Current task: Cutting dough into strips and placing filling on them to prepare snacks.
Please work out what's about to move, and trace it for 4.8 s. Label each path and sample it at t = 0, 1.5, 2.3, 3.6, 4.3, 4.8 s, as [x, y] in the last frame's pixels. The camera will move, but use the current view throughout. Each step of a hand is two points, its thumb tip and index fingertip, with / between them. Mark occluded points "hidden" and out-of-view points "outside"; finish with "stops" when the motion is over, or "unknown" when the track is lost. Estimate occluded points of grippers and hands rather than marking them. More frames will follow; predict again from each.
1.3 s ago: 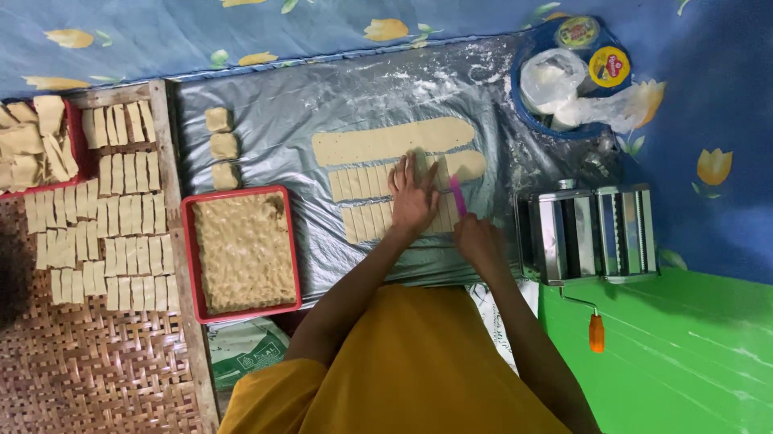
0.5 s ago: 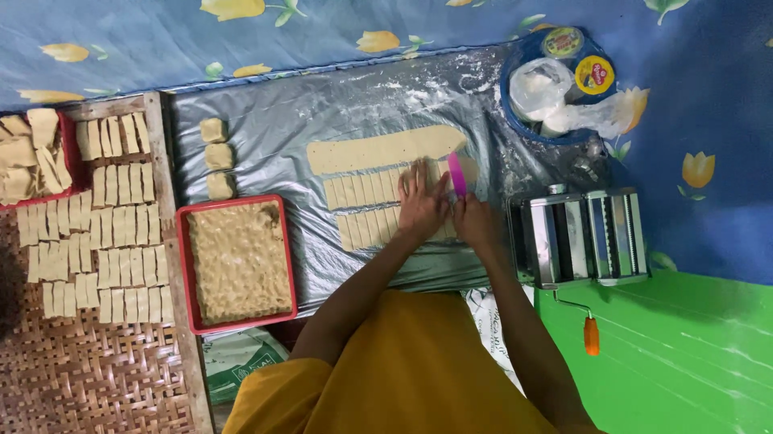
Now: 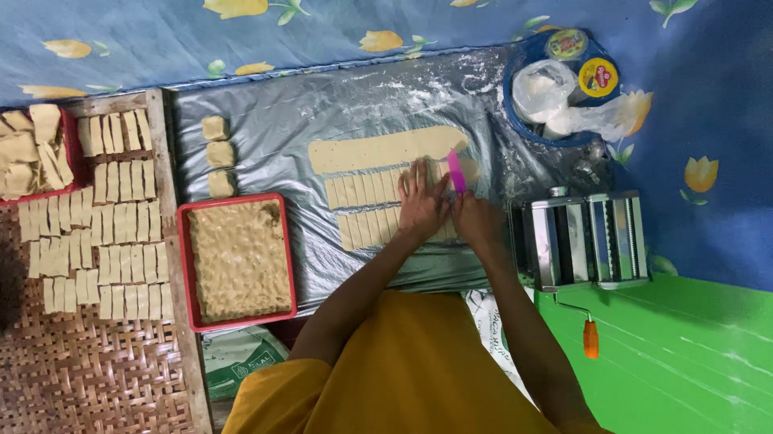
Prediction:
pink plastic knife: [458, 176] [466, 173] [465, 175] [479, 172] [470, 165] [483, 183]
right hand: [459, 195]/[466, 206] [467, 193]/[472, 200] [464, 197]/[472, 202] [481, 189]/[484, 195] [472, 183]/[476, 188] [485, 203]/[487, 213]

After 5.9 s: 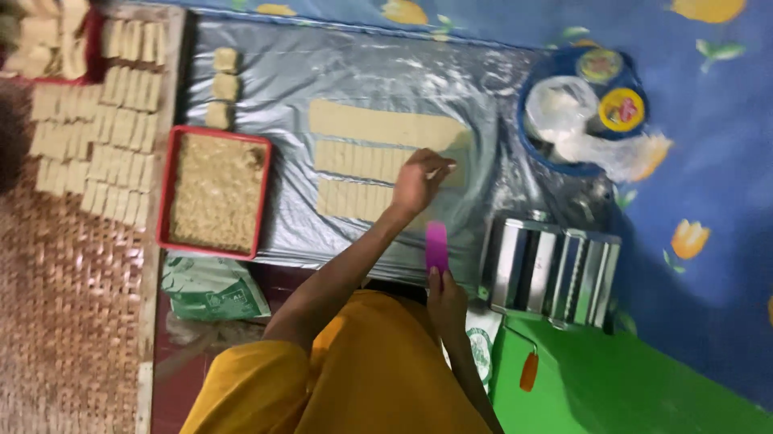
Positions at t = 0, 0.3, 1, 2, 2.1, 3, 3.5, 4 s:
pink plastic knife: [437, 253] [381, 253] [317, 253] [311, 238] [310, 238] [314, 168] [320, 161] [318, 152]
small dough offcut: [454, 166] [286, 193] [265, 177] [232, 183] [233, 182] [247, 189] [241, 190] [239, 189]
left hand: [455, 169]/[456, 162] [288, 192]/[284, 190] [269, 180]/[259, 166] [226, 182]/[231, 172] [231, 191]/[229, 168] [252, 194]/[250, 183] [248, 196]/[245, 182] [246, 194]/[243, 182]
right hand: [433, 269]/[435, 285] [382, 274]/[389, 283] [326, 276]/[319, 268] [308, 256]/[321, 266] [308, 256]/[321, 266] [305, 187]/[318, 192] [308, 184]/[322, 190] [306, 173]/[319, 182]

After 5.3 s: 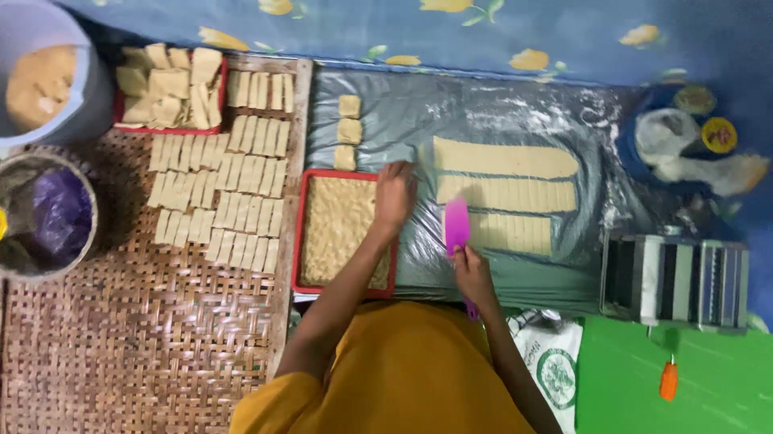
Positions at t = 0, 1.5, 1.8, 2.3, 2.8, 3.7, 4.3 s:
pink plastic knife: [458, 231] [473, 221] [469, 213] [469, 216] [467, 216] [462, 222] [453, 186]
thin dough offcut: [407, 165] [353, 198] [357, 203] [353, 198] [340, 206] [345, 202] hidden
left hand: [415, 181]/[416, 168] [367, 191]/[360, 191] [367, 200]/[361, 197] [370, 199]/[361, 204] [355, 207]/[343, 198] [353, 206]/[351, 199] [403, 189]/[412, 172]
right hand: [459, 250]/[454, 257] [479, 240]/[480, 249] [473, 230]/[477, 240] [474, 233]/[476, 244] [474, 234]/[476, 241] [468, 239]/[470, 248] [449, 206]/[450, 219]

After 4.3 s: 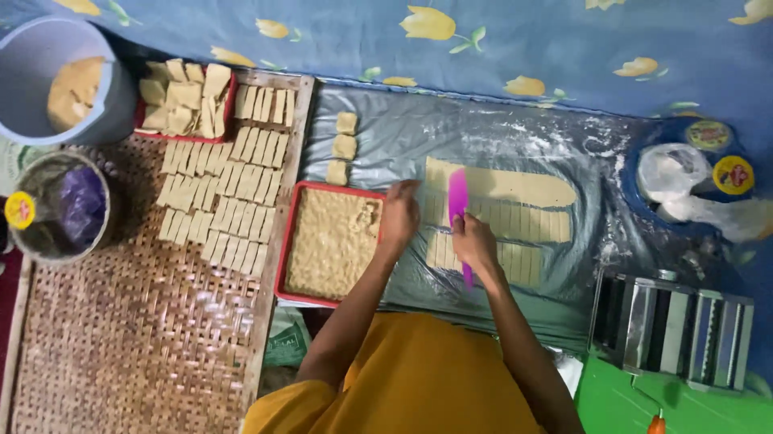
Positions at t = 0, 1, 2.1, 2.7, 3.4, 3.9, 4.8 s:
pink plastic knife: [458, 203] [438, 175] [436, 188] [438, 208] [441, 173] [448, 182] [443, 183]
left hand: [411, 200]/[421, 184] [428, 192]/[431, 168] [425, 194]/[431, 169] [425, 198]/[430, 171] [429, 188]/[430, 175] stops
right hand: [450, 222]/[452, 235] [432, 190]/[438, 202] [429, 205]/[433, 218] [427, 234]/[430, 242] [431, 190]/[437, 200] [440, 196]/[445, 210] [430, 197]/[437, 210]

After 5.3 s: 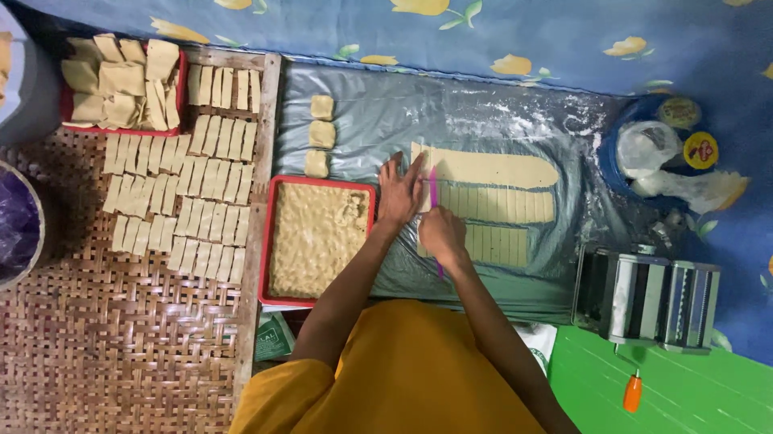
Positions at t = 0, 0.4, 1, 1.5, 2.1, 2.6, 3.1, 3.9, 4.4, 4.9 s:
pink plastic knife: [434, 195] [435, 174] [447, 169] [446, 168] [447, 166] [442, 169] [443, 200] [455, 171] stops
left hand: [420, 178]/[423, 155] [416, 183]/[420, 153] [429, 186]/[436, 163] [434, 191]/[437, 167] stops
right hand: [425, 218]/[430, 226] [422, 193]/[428, 202] [440, 186]/[444, 197] [441, 184]/[443, 196] [442, 182]/[446, 192] [424, 193]/[434, 202] [434, 225]/[438, 232] [450, 189]/[452, 200] stops

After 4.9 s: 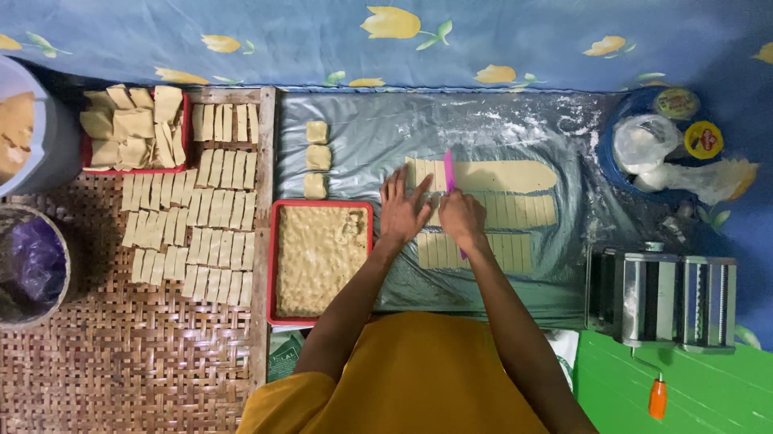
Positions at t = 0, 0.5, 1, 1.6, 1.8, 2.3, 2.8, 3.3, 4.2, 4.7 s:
pink plastic knife: [449, 180] [448, 191] [449, 211] [452, 171] [458, 173] [453, 171] [454, 173] [457, 196] [455, 168] [463, 176]
left hand: [431, 203]/[431, 177] [439, 200]/[443, 174] [439, 200]/[441, 175] [439, 201]/[441, 176] [442, 195]/[444, 170] [446, 190]/[446, 165] [441, 190]/[443, 165] [439, 194]/[439, 172] [441, 191]/[442, 165] [453, 193]/[451, 167]
right hand: [445, 195]/[451, 205] [443, 208]/[447, 220] [446, 229]/[448, 242] [442, 189]/[449, 200] [450, 190]/[455, 200] [448, 188]/[454, 199] [444, 188]/[450, 204] [449, 218]/[452, 229] [450, 187]/[455, 194] [461, 193]/[464, 202]

